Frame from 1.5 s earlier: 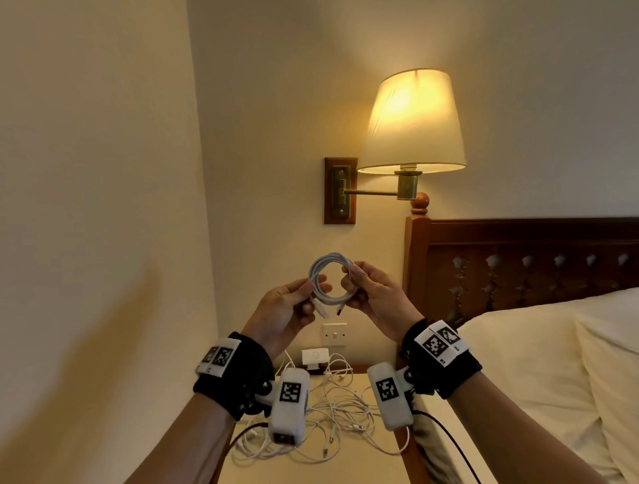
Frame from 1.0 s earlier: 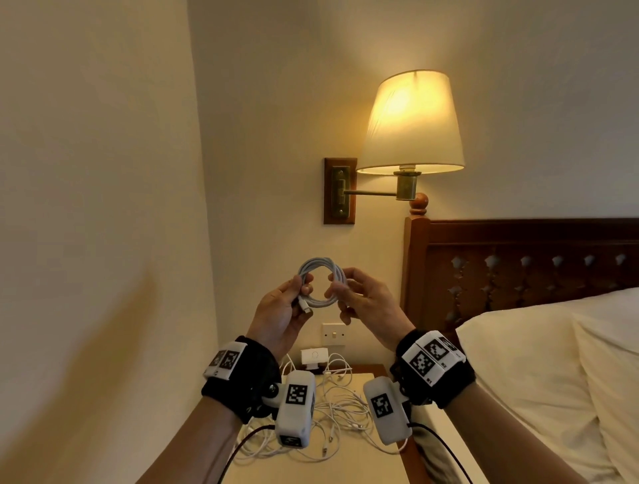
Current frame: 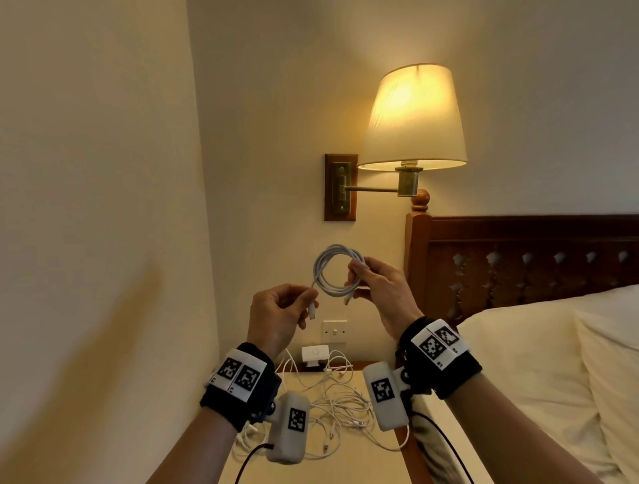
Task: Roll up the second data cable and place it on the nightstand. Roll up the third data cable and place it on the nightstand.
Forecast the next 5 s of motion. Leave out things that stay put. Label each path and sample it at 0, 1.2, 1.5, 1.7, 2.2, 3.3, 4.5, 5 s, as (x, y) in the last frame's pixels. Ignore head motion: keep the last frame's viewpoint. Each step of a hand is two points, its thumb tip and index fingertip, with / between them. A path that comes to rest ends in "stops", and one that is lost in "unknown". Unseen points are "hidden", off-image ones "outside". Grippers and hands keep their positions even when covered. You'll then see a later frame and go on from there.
white data cable: (337, 271) (331, 294) (330, 311) (322, 349) outside outside outside outside
left hand: (313, 289)/(314, 291) (314, 300)/(322, 297) (316, 317)/(326, 311) (316, 361)/(318, 348) outside outside unknown
right hand: (357, 261)/(345, 268) (349, 285)/(335, 289) (348, 305)/(338, 302) (358, 373)/(351, 361) outside outside unknown

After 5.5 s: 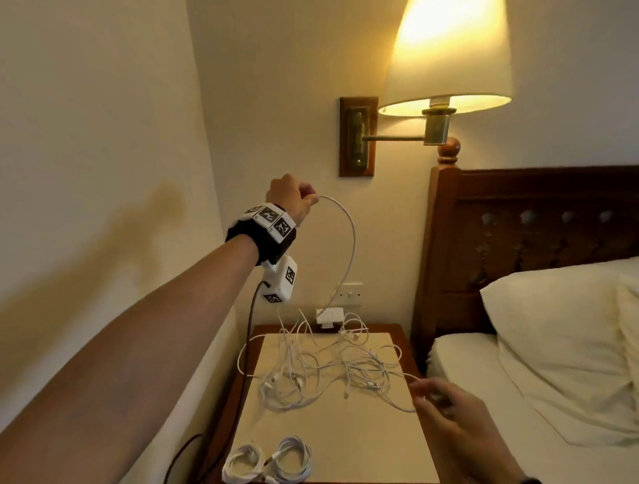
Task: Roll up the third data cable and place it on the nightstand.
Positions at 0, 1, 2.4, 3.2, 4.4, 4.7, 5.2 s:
white data cable: (353, 239) (338, 162) (349, 196) (386, 173) (367, 219) stops
left hand: (319, 197)/(317, 199) (295, 198)/(296, 179) (298, 253)/(304, 265) (380, 142)/(362, 158) (358, 179)/(361, 196) (355, 173)/(360, 188) (347, 173)/(346, 174)
right hand: (406, 398)/(403, 392) (380, 185)/(376, 208) (410, 158)/(393, 168) (383, 126)/(359, 153) (382, 179)/(376, 199) (381, 176)/(369, 189) (380, 180)/(364, 198)

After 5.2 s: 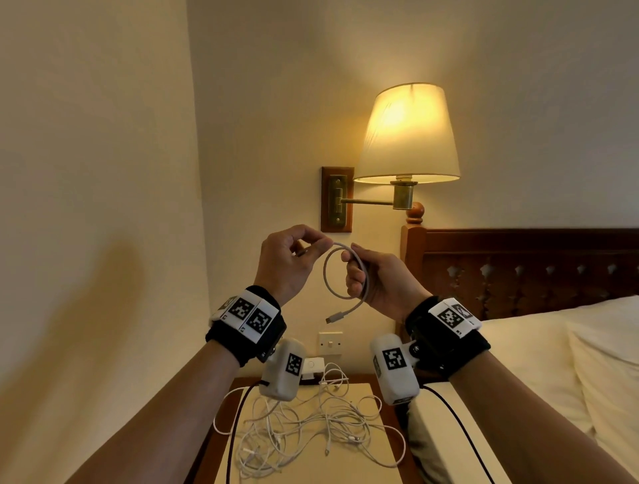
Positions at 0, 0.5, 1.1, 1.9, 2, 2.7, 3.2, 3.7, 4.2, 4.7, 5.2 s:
white data cable: (343, 272) (347, 260) (372, 273) (343, 297) (342, 296) (324, 297) (345, 273) (356, 290) (340, 304) (328, 305) (344, 281)
left hand: (329, 239)/(327, 239) (313, 266)/(313, 283) (343, 314)/(337, 331) (343, 266)/(327, 268) (338, 266)/(330, 267) (326, 245)/(338, 267) (290, 294)/(293, 312) (366, 325)/(352, 339) (335, 273)/(333, 268) (330, 259)/(337, 281) (303, 327)/(307, 334)
right hand: (355, 245)/(342, 260) (374, 232)/(367, 241) (376, 236)/(360, 251) (345, 262)/(339, 285) (345, 261)/(341, 284) (342, 261)/(333, 273) (373, 249)/(370, 258) (355, 262)/(346, 279) (345, 269)/(338, 290) (342, 267)/(337, 283) (367, 255)/(367, 265)

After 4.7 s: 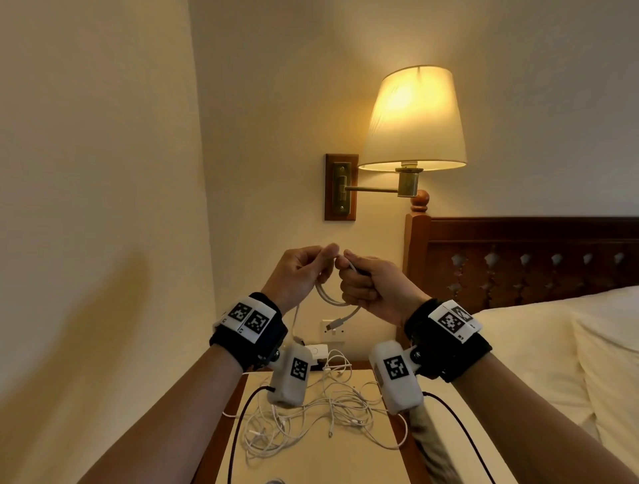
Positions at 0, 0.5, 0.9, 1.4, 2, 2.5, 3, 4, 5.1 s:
white data cable: (332, 289) (349, 267) (334, 265) (336, 257) (352, 250) (339, 268) (336, 267) (327, 260) (312, 252)
left hand: (335, 244)/(342, 266) (308, 312)/(311, 319) (319, 264)/(332, 264) (333, 266)/(337, 271) (342, 319)/(340, 347) (318, 231)/(340, 259) (321, 235)/(326, 260) (305, 237)/(310, 261) (284, 234)/(295, 255)
right hand: (347, 252)/(341, 268) (371, 241)/(371, 251) (355, 247)/(356, 256) (358, 236)/(354, 248) (372, 218)/(366, 230) (347, 234)/(349, 251) (348, 245)/(333, 255) (339, 253)/(344, 257) (331, 292)/(326, 281)

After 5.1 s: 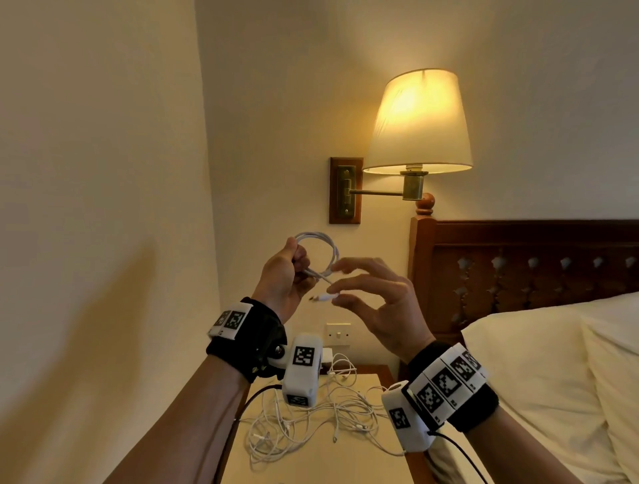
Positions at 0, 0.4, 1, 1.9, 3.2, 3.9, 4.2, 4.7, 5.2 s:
white data cable: (316, 256) (326, 253) (333, 262) (346, 267) (348, 289) (334, 283) (340, 282) (346, 291) (345, 293)
left hand: (288, 238)/(299, 259) (296, 236)/(305, 256) (307, 242)/(313, 265) (353, 262)/(333, 227) (333, 268)/(333, 266) (319, 252)/(317, 254) (316, 251)/(315, 251) (329, 277)/(329, 270) (327, 281)/(336, 290)
right hand: (335, 297)/(330, 286) (368, 265)/(365, 264) (355, 258)/(341, 256) (359, 255)/(357, 247) (360, 269)/(352, 263) (349, 271)/(336, 261) (353, 269)/(339, 257) (349, 276)/(337, 265) (348, 274)/(340, 268)

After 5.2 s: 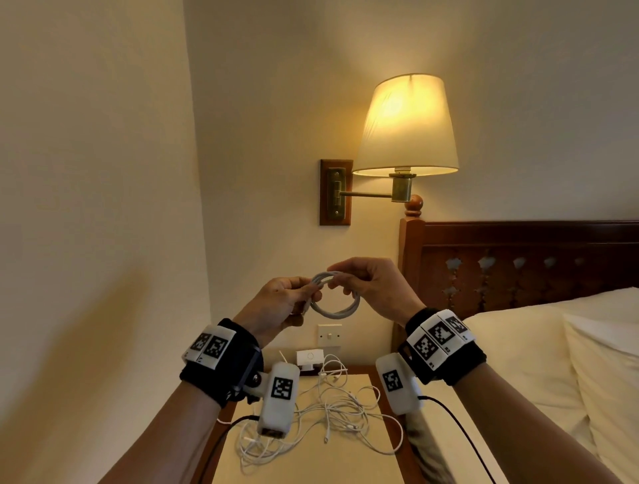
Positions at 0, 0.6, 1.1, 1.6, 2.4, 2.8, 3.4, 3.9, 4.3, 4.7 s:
white data cable: (334, 294) (337, 300) (340, 297) (336, 294) (339, 298) (346, 298) (345, 296) (329, 306) (336, 337) (320, 391)
left hand: (316, 283)/(325, 291) (319, 280)/(318, 273) (319, 291)/(328, 292) (323, 282)/(334, 288) (311, 275)/(311, 272) (320, 289)/(322, 283) (332, 291)/(339, 290) (312, 289)/(332, 296) (320, 329)/(334, 334) (327, 413)/(326, 395)
right hand: (337, 275)/(329, 269) (337, 278)/(326, 282) (337, 271)/(322, 275) (338, 269)/(326, 263) (344, 274)/(330, 271) (349, 268)/(330, 273) (350, 273)/(339, 267) (345, 300)/(338, 283) (351, 329)/(341, 316) (383, 433)/(373, 408)

